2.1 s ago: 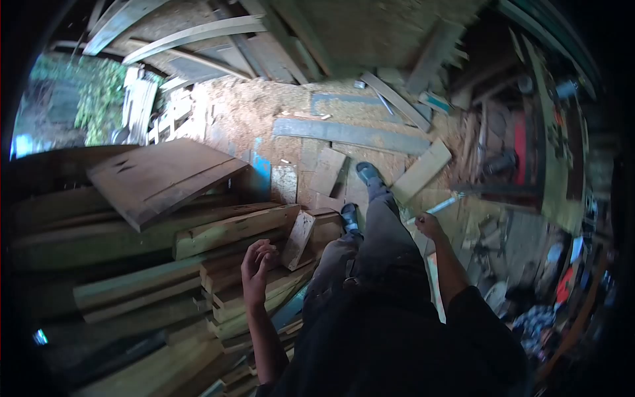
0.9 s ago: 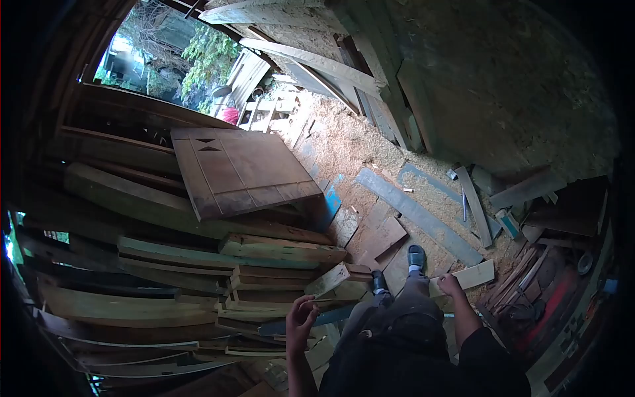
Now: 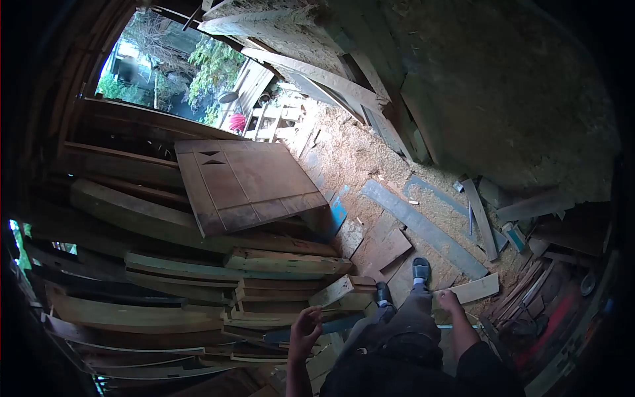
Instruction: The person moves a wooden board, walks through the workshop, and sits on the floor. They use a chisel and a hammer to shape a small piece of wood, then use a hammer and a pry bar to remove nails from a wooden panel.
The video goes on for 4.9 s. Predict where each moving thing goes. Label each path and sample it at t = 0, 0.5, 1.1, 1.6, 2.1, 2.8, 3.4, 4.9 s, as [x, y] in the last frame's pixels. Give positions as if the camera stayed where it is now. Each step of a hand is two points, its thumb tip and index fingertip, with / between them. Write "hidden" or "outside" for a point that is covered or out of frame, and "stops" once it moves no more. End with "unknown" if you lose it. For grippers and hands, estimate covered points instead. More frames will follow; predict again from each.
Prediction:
left hand: [322, 323]/[319, 308] [324, 319]/[320, 304] [332, 312]/[328, 299] [326, 319]/[322, 306] [330, 311]/[328, 300] [326, 301]/[327, 283] [334, 300]/[333, 284] [337, 299]/[334, 281]
right hand: [437, 296]/[439, 296] [434, 290]/[435, 291] [439, 290]/[440, 290] [431, 291]/[432, 292] [419, 277]/[419, 277] [514, 16]/[512, 7] outside outside

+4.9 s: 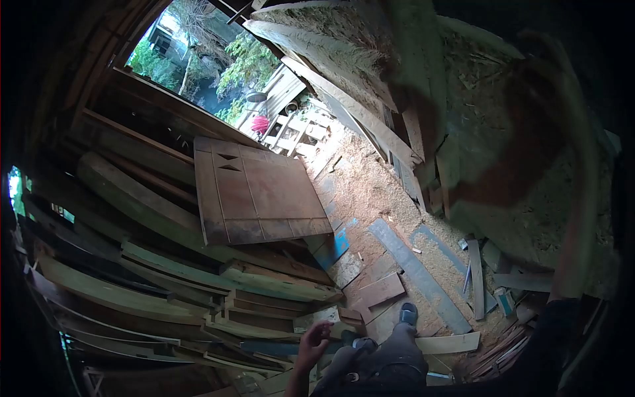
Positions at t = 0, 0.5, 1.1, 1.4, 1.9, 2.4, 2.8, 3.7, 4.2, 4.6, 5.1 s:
left hand: [327, 341]/[329, 324] [331, 340]/[333, 323] [325, 346]/[326, 331] [325, 348]/[325, 333] [326, 347]/[326, 332] [328, 344]/[329, 329] [328, 345]/[328, 330] [325, 352]/[324, 339] outside unknown
right hand: [537, 85]/[529, 66] [536, 87]/[534, 75] [535, 86]/[536, 75] [537, 86]/[537, 75] [538, 87]/[530, 69] [537, 85]/[529, 65] [529, 81]/[524, 67] [527, 43]/[518, 45] [420, 203]/[410, 188] unknown

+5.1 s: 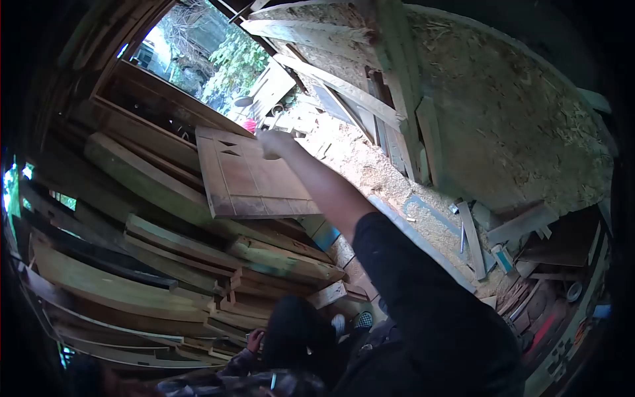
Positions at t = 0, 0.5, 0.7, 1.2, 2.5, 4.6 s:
left hand: [263, 331]/[266, 329] [158, 293]/[153, 271] [226, 296]/[194, 259] [273, 176]/[240, 150] [372, 287]/[382, 278] [525, 82]/[529, 69]
right hand: [266, 150]/[260, 131] [244, 119]/[239, 104] [248, 107]/[241, 89] [394, 200]/[399, 172] outside unknown

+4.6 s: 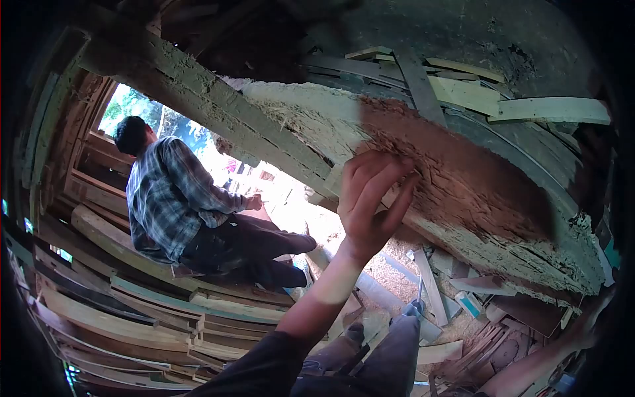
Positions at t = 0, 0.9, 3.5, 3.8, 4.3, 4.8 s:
left hand: [407, 177]/[401, 161] [221, 164]/[208, 153] [257, 223]/[258, 222] [198, 140]/[189, 131] [196, 143]/[185, 127] [207, 147]/[196, 129]

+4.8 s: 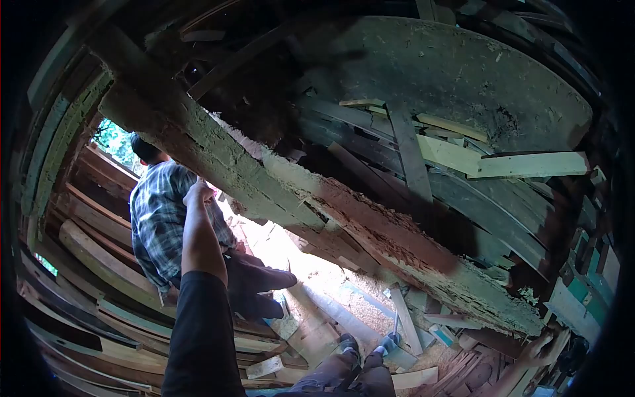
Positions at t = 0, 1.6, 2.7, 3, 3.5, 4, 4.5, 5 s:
left hand: [210, 192]/[199, 171] [263, 254]/[264, 254] [442, 233]/[438, 220] [443, 234]/[438, 219] [441, 234]/[440, 217] [441, 232]/[441, 214] [441, 232]/[440, 213] [424, 232]/[442, 208]
right hand: [552, 334]/[567, 322] [552, 328]/[555, 324] [552, 330]/[554, 324] [551, 330]/[553, 325] stops

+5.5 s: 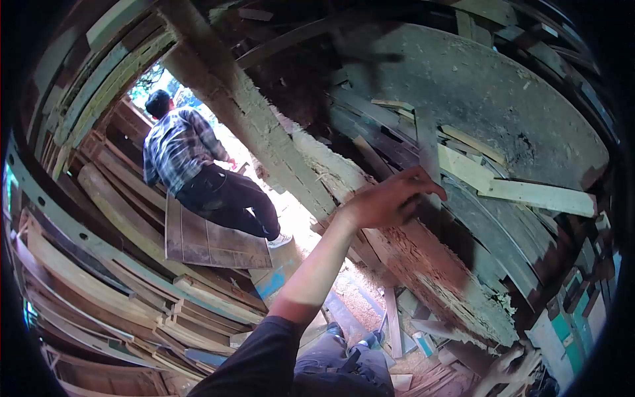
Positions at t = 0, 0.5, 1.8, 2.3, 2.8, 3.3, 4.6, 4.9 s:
left hand: [414, 207]/[443, 199] [424, 192]/[439, 185] outside outside outside outside outside outside
right hand: [524, 346]/[524, 342] [522, 343]/[527, 339] outside outside outside outside outside outside

